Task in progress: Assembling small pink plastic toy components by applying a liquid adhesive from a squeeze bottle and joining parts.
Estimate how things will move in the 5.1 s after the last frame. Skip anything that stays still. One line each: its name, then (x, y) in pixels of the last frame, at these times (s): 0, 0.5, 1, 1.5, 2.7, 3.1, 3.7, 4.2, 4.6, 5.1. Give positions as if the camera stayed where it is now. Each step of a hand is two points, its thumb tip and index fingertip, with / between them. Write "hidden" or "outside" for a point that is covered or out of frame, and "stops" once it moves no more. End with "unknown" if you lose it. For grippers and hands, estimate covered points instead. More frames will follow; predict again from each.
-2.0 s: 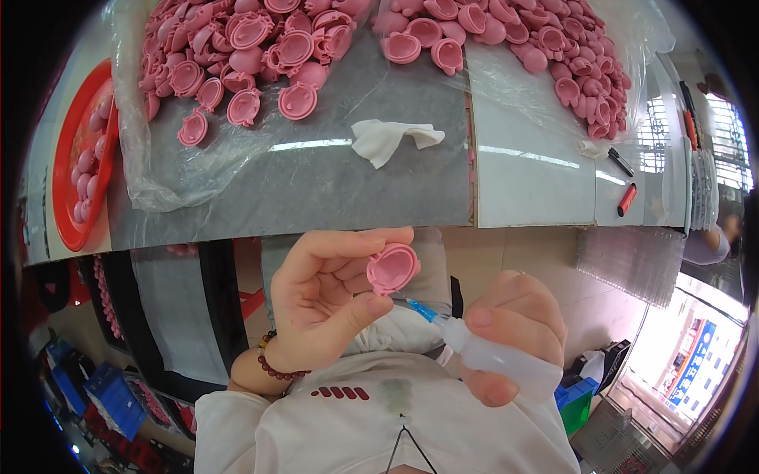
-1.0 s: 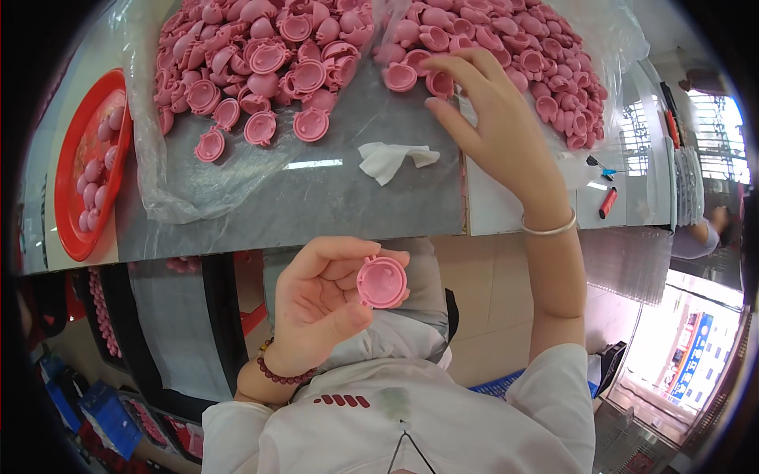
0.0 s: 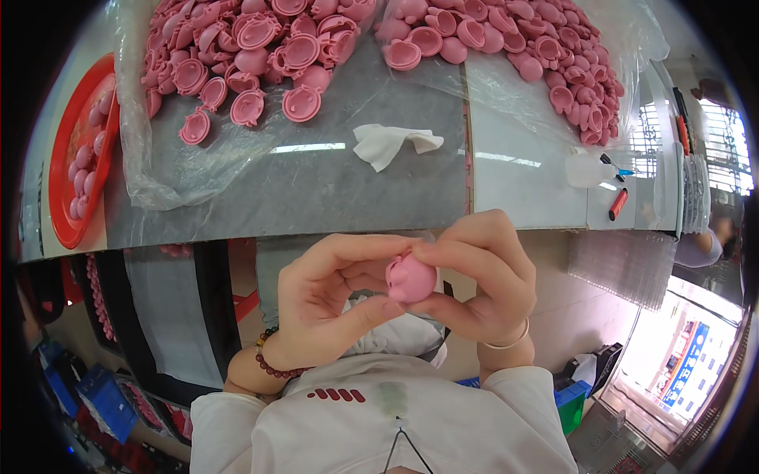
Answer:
glue squeeze bottle with blue nozzle: (589, 171) (589, 171) (589, 171) (589, 171) (545, 184) (540, 185) (448, 281) (459, 291) (539, 292) (490, 363)
pink rimmed toy half-shell: (401, 276) (404, 273) (405, 288) (402, 291) (152, 179) hidden hidden hidden hidden hidden
pink domed toy cap: (414, 278) (414, 275) (409, 288) (406, 291) (155, 179) hidden hidden hidden hidden hidden
pink rimmed toy half-shell: (194, 127) (194, 127) (194, 127) (194, 127) (194, 127) (194, 127) (376, 280) (382, 285) (391, 275) (394, 279)
left hand: (400, 307)/(397, 241) (406, 311)/(400, 249) (411, 320)/(412, 260) (411, 324)/(408, 274) (155, 206)/(147, 170) (123, 136)/(116, 120) (377, 281)/(363, 265) (390, 316)/(395, 243) (386, 311)/(386, 225) (389, 310)/(378, 237)
right hand: (406, 299)/(427, 251) (411, 288)/(429, 260) (385, 351)/(405, 229) (388, 358)/(406, 237) (547, 185)/(544, 160) (538, 181)/(525, 160) (428, 315)/(400, 269) (440, 325)/(420, 277) (522, 337)/(529, 233) (441, 424)/(458, 319)

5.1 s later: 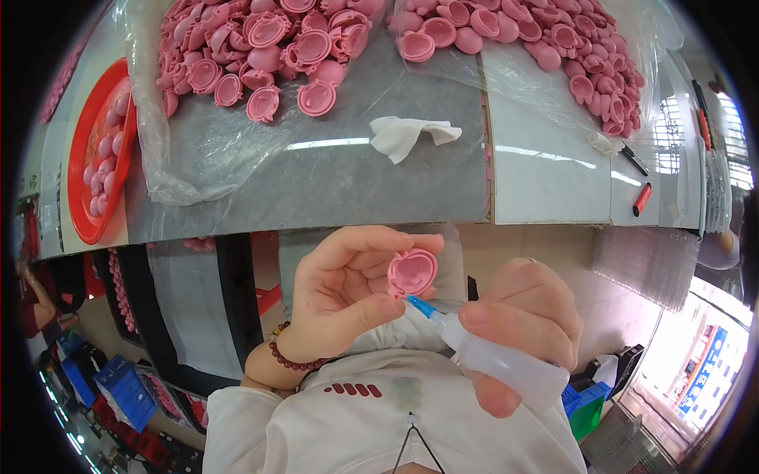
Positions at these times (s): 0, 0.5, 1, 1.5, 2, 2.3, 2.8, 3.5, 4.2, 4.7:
glue squeeze bottle with blue nozzle: (504, 361) (529, 349) (520, 351) (617, 158) (613, 156) (609, 153) (609, 153) (609, 153) (604, 163) (543, 166)
pink rimmed toy half-shell: (412, 273) (415, 277) (396, 271) (385, 266) (360, 264) (357, 264) (382, 259) (406, 276) (352, 275) (316, 271)
pink domed toy cap: hidden hidden hidden hidden hidden (537, 117) (506, 168) (416, 280) (357, 280) (311, 274)
left hand: (405, 304)/(396, 229) (408, 315)/(401, 237) (400, 314)/(375, 237) (388, 308)/(370, 237) (353, 307)/(341, 220) (351, 305)/(336, 226) (377, 301)/(364, 213) (414, 311)/(414, 244) (351, 330)/(380, 245) (284, 312)/(313, 236)
right hand: (451, 422)/(473, 314) (489, 418)/(509, 300) (524, 422)/(501, 306) (619, 169)/(640, 154) (552, 97)/(575, 56) (551, 120)/(544, 98) (506, 188)/(518, 157) (416, 282)/(427, 270) (625, 169)/(650, 165) (534, 159)/(530, 135)

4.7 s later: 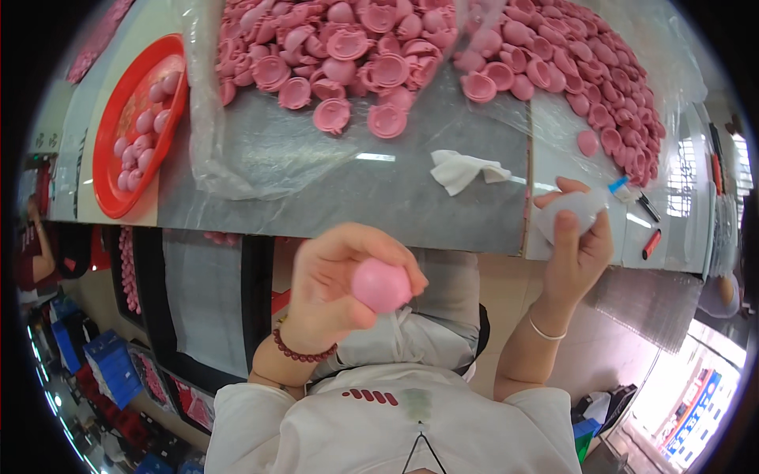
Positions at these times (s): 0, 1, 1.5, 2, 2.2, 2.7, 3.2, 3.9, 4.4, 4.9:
glue squeeze bottle with blue nozzle: (574, 212) (590, 234) (522, 296) (591, 346) (554, 360) (560, 359) (568, 350) (610, 314) (636, 210) (636, 210)
pink rimmed toy half-shell: (331, 115) (349, 145) (472, 277) (482, 285) (475, 286) (480, 290) (479, 295) (469, 281) (453, 269) (449, 271)
pink domed toy cap: (587, 142) (587, 142) (587, 142) (587, 142) (587, 142) (587, 142) (587, 142) (587, 142) (587, 142) (573, 178)
left hand: (360, 320)/(378, 251) (350, 155)/(345, 137) (448, 306)/(461, 248) (459, 309)/(459, 230) (454, 308)/(455, 240) (457, 316)/(458, 248) (446, 325)/(464, 261) (443, 319)/(442, 253) (425, 306)/(403, 221) (422, 312)/(406, 231)
right hand: (571, 207)/(566, 182) (591, 236)/(578, 200) (512, 324)/(489, 265) (548, 399)/(602, 299) (493, 417)/(530, 319) (499, 401)/(539, 314) (556, 414)/(550, 300) (611, 344)/(623, 276) (649, 233)/(680, 255) (568, 201)/(573, 179)

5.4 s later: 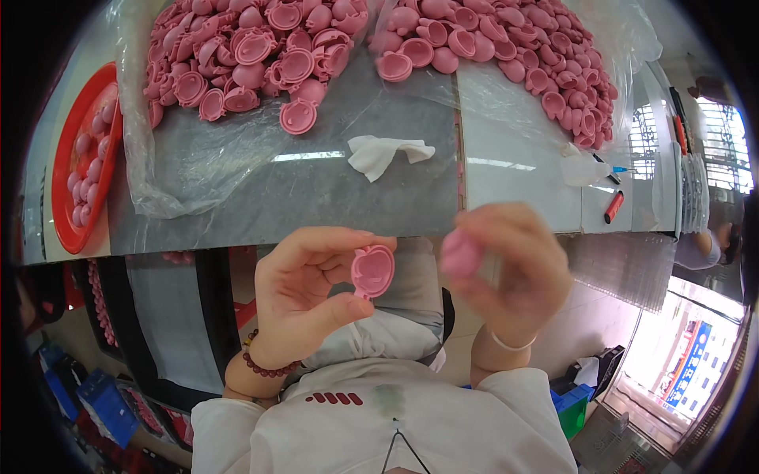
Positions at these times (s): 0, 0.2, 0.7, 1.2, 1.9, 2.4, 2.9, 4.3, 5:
glue squeeze bottle with blue nozzle: (585, 169) (585, 169) (585, 169) (585, 169) (587, 185) (533, 182) (534, 188) (486, 364) (511, 347)
pink rimmed toy half-shell: (372, 270) (383, 278) (380, 287) (382, 292) (335, 293) hidden hidden hidden hidden
pink domed toy cap: (460, 254) (396, 281) (383, 288) (384, 293) (325, 297) hidden hidden hidden hidden
pink rimmed toy half-shell: (211, 104) (211, 104) (211, 104) (211, 104) (211, 104) (211, 104) (204, 105) (395, 290) (400, 294)
left hand: (370, 309)/(362, 237) (384, 315)/(375, 248) (399, 335)/(387, 256) (396, 321)/(387, 275) (333, 341)/(341, 261) (100, 143)/(95, 131) (215, 123)/(203, 114) (389, 318)/(377, 248) (393, 330)/(384, 257)
right hand: (447, 275)/(468, 231) (391, 304)/(408, 265) (394, 354)/(410, 247) (369, 354)/(379, 252) (585, 173)/(588, 164) (535, 179)/(528, 164) (532, 187)/(527, 170) (425, 413)/(456, 322) (508, 420)/(482, 302)

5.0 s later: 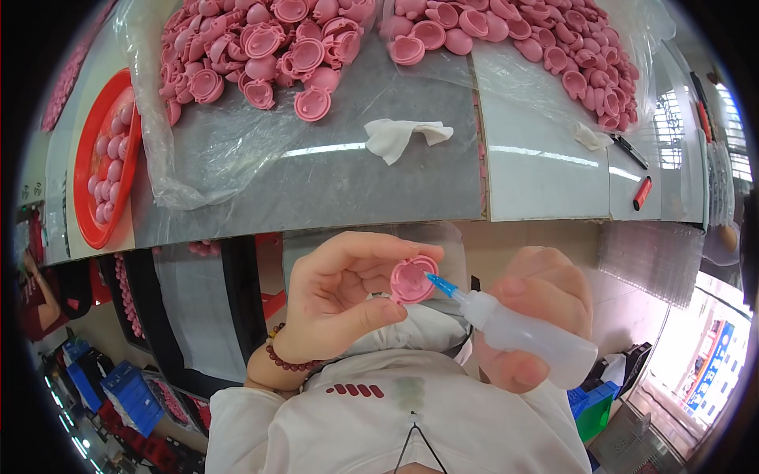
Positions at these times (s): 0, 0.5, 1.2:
glue squeeze bottle with blue nozzle: (528, 338) (517, 341) (618, 157)
pink rimmed toy half-shell: (414, 278) (395, 268) (374, 261)
left hand: (409, 318)/(402, 242) (387, 308)/(380, 243) (381, 307)/(361, 230)
right hand: (522, 419)/(501, 288) (513, 407)/(501, 295) (606, 157)/(630, 154)

